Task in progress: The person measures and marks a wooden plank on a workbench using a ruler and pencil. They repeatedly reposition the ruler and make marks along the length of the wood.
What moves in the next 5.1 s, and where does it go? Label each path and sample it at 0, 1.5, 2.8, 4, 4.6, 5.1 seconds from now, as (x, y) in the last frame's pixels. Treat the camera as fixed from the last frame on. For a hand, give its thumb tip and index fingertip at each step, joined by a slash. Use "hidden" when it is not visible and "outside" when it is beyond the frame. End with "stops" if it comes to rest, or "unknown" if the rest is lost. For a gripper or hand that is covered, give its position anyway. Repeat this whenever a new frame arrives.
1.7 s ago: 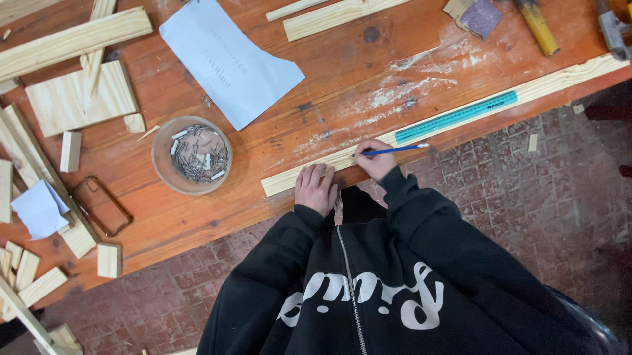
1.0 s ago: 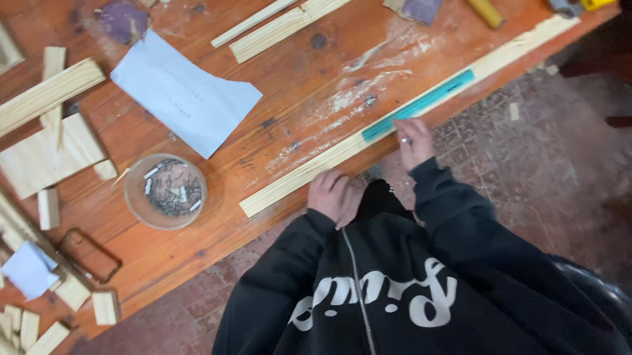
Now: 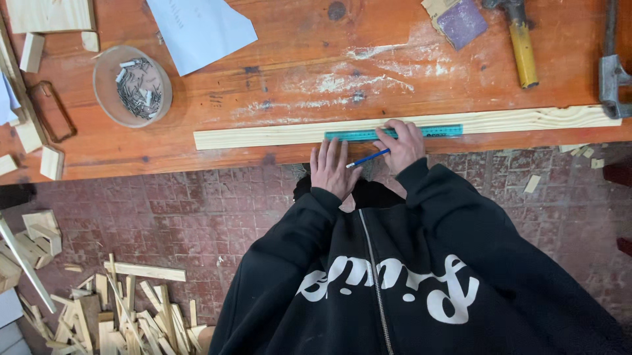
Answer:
blue pencil: (370, 158) (375, 154) (374, 152) (446, 144) stops
left hand: (362, 166)/(346, 141) (364, 166)/(348, 140) (363, 160)/(352, 140) (360, 162)/(362, 138) (417, 155)/(416, 131) (457, 152)/(459, 133)
right hand: (374, 140)/(377, 130) (375, 140)/(377, 129) (375, 140)/(379, 132) (459, 127)/(461, 129) (461, 130)/(463, 134) (458, 132)/(462, 134)

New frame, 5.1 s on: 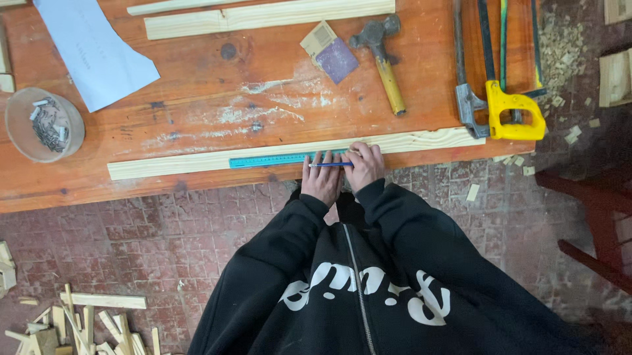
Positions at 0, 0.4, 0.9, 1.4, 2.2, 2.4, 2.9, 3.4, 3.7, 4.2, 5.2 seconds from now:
blue pencil: (333, 165) (401, 156) (395, 156) (392, 145) (387, 139) (388, 139) (388, 139) (386, 141) (386, 140) (386, 141) (373, 171)
right hand: (342, 154)/(347, 156) (385, 141)/(369, 140) (363, 147)/(364, 141) (359, 141)/(360, 138) (354, 142)/(357, 140) (354, 144)/(358, 141) (355, 146)/(358, 143) (355, 146)/(358, 143) (354, 144)/(358, 142) (354, 144)/(359, 141) (354, 161)/(357, 154)

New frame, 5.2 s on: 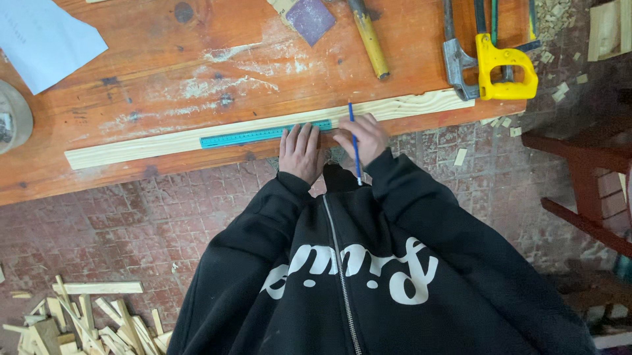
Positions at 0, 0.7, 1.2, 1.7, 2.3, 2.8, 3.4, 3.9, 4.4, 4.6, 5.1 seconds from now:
blue pencil: (354, 142) (344, 138) (349, 138) (348, 137) (348, 136) (380, 102) (372, 111) (370, 108) (371, 108) (370, 110) (382, 110)
right hand: (333, 133)/(337, 125) (326, 130)/(328, 121) (331, 130)/(331, 121) (331, 128)/(332, 122) (330, 129)/(331, 120) (353, 103)/(349, 101) (343, 113)/(344, 109) (339, 116)/(343, 114) (340, 114)/(344, 112) (339, 115)/(342, 113) (347, 104)/(344, 103)

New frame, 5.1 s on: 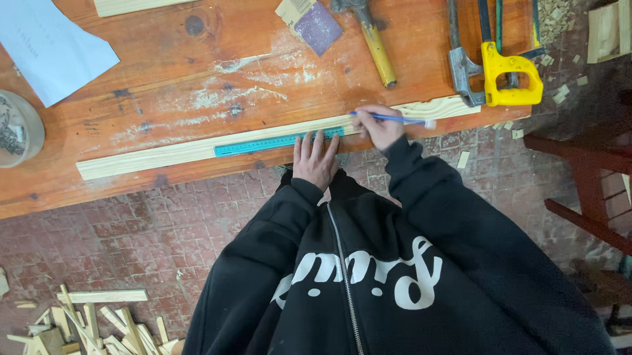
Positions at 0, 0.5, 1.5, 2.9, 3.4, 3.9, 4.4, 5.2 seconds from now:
teal plastic ruler: (279, 142) (275, 145) (332, 121) stops
blue pencil: (391, 118) (347, 157) (403, 141) (381, 122) (382, 122) (374, 114) (381, 119) (405, 131)
left hand: (338, 159)/(337, 136) (306, 149)/(294, 133) (340, 138)/(334, 124) (343, 144)/(339, 122) stops
right hand: (357, 113)/(354, 112) (337, 142)/(336, 139) (372, 124)/(367, 129) (353, 125)/(353, 123) (352, 125)/(352, 123) (349, 130)/(350, 127) (351, 114)/(349, 110) (379, 103)/(366, 100)

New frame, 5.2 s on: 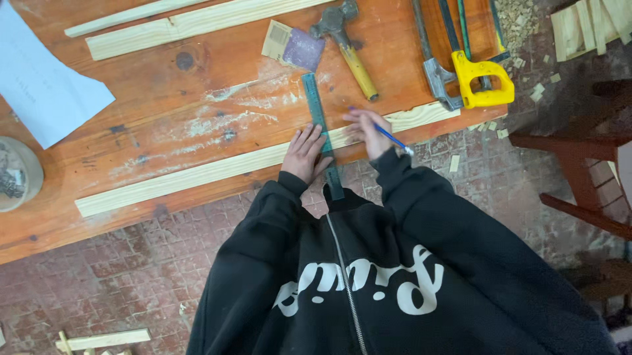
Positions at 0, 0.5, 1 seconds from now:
teal plastic ruler: (323, 136) (305, 147) (304, 154)
blue pencil: (390, 137) (351, 166) (348, 168)
left hand: (334, 156)/(327, 136) (317, 165)/(316, 152) (311, 169)/(306, 153)
right hand: (363, 113)/(350, 112) (327, 169)/(333, 153) (334, 169)/(334, 159)

